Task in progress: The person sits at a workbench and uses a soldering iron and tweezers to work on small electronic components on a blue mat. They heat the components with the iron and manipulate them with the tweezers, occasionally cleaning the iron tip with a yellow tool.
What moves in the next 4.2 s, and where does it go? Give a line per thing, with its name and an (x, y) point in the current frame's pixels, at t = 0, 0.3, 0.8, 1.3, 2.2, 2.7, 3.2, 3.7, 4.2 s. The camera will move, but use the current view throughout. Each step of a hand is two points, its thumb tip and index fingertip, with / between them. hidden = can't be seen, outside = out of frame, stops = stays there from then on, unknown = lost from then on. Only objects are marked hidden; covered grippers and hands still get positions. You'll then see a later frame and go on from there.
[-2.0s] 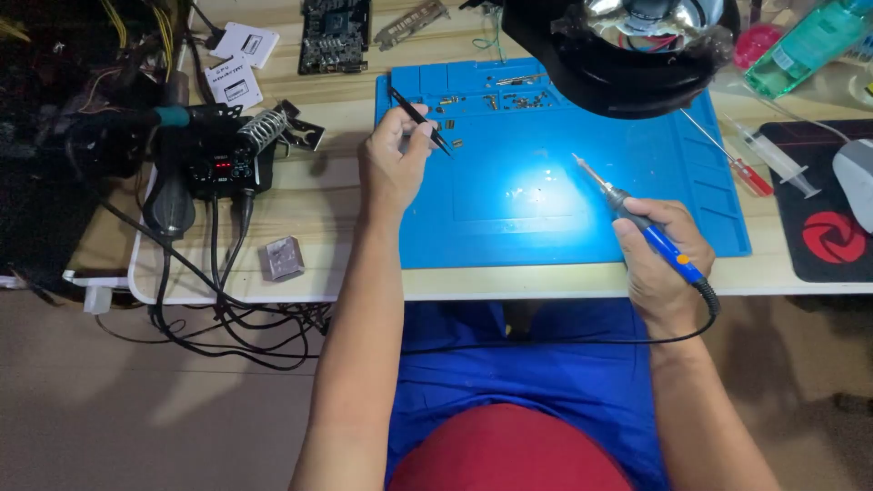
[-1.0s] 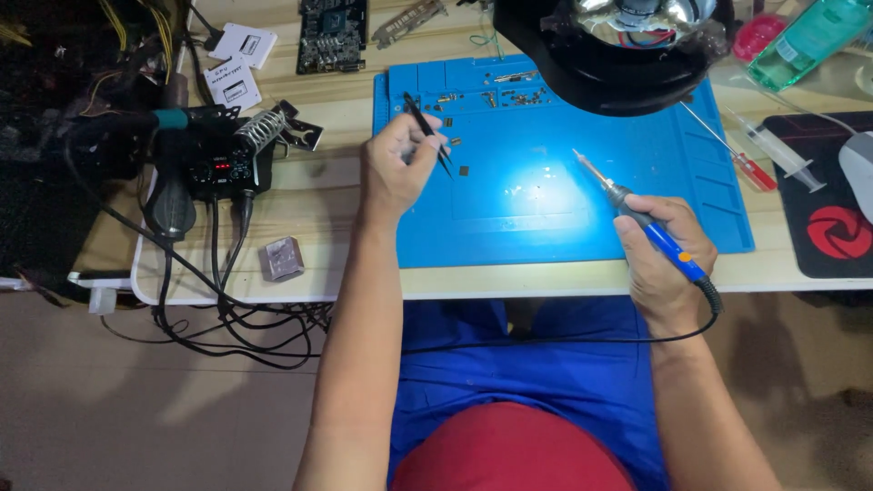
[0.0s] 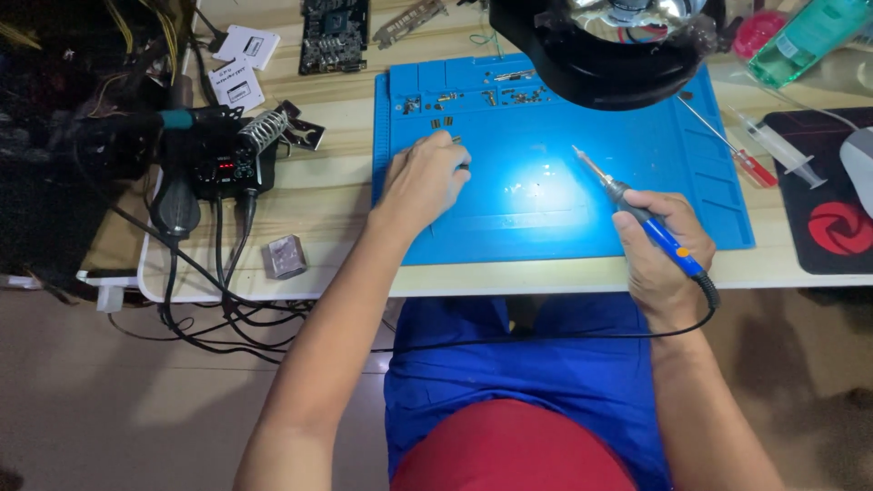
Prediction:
blue soldering iron: (640, 215) (641, 215) (643, 216) (643, 217) (642, 217) (643, 212) (646, 213) (603, 241) (579, 243)
left hand: (465, 172)/(465, 166) (457, 170)/(457, 175) (513, 195)/(509, 196) (512, 195)/(512, 187) (532, 185)/(535, 184) (531, 185)/(532, 181) (518, 199)/(510, 214) (598, 234)/(590, 264) (581, 233)/(596, 249)
right hand: (620, 212)/(630, 198) (620, 211)/(630, 197) (622, 207)/(631, 196) (620, 207)/(630, 195) (620, 210)/(631, 195) (620, 209)/(631, 194) (628, 210)/(642, 192) (604, 241)/(616, 220) (780, 208)/(796, 191)

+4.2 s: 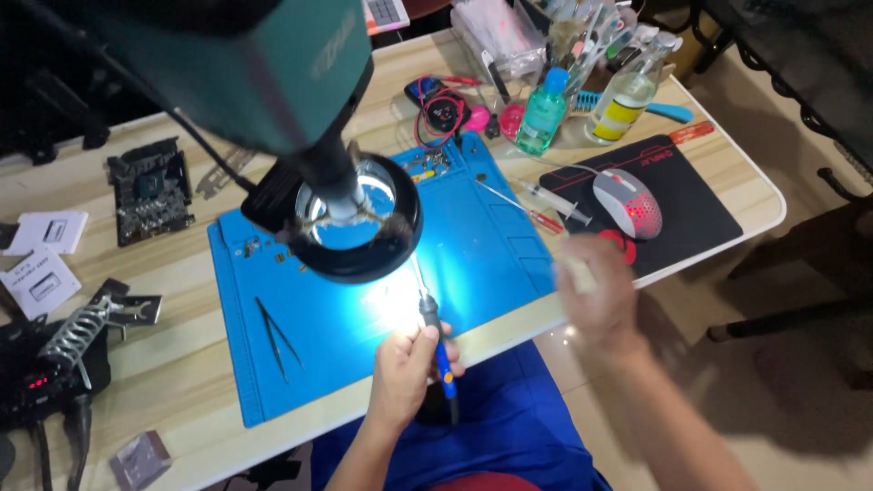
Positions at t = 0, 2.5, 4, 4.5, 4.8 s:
blue soldering iron: (435, 333) (454, 355) (557, 427) (547, 423) (549, 423)
yellow-handled brush: hidden (691, 330) (743, 412) (769, 414) (726, 426)
left hand: (432, 327)/(452, 332) (459, 357)/(455, 373) (563, 429)/(547, 440) (556, 434)/(543, 424) (556, 435)/(546, 419)
right hand: (561, 263)/(566, 247) (651, 383)/(659, 367) (714, 387)/(715, 389) (742, 392)/(736, 390) (695, 403)/(695, 397)

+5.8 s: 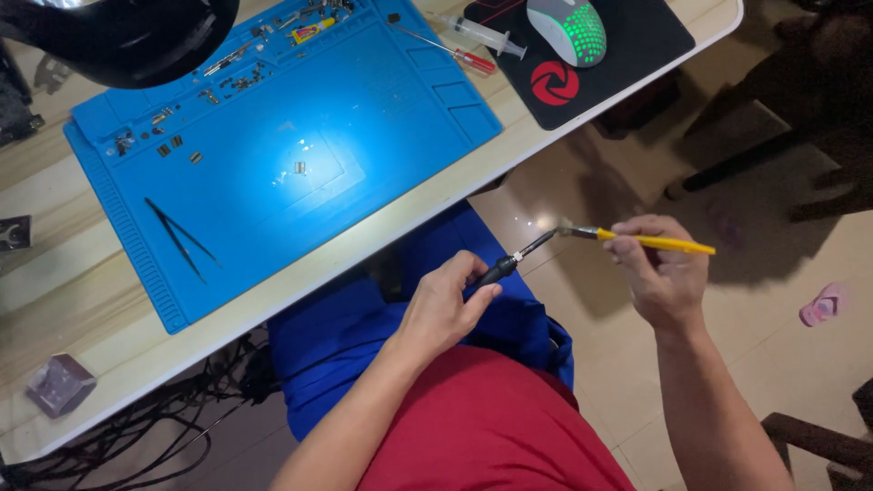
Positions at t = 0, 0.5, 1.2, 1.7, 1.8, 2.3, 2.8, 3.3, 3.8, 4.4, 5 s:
blue soldering iron: (491, 276) (464, 279) (453, 242) (445, 227) (442, 216) (403, 155) (408, 127) (400, 107) (392, 121) (390, 124) (384, 125)
black tweezers: (179, 236) (179, 236) (179, 236) (179, 236) (179, 236) (179, 236) (152, 237) (212, 150) (236, 148) (239, 148) (243, 155)
yellow-handled brush: (637, 240) (590, 100) (531, 26) stops
left hand: (497, 286)/(484, 279) (471, 287)/(461, 288) (457, 244)/(453, 255) (439, 232)/(440, 239) (412, 242)/(417, 238) (190, 218)/(152, 231) (150, 241)/(157, 239) (204, 147)/(216, 135) (227, 141)/(233, 131) (228, 140)/(237, 132) (231, 146)/(243, 140)
right hand: (625, 231)/(626, 225) (582, 120)/(571, 93) (533, 225)/(549, 212) (460, 263)/(469, 227) (459, 251)/(463, 205) (387, 157)/(394, 123) (382, 130)/(388, 102) (387, 96)/(383, 97) (375, 114)/(378, 113) (374, 117)/(376, 115) (362, 118)/(368, 123)

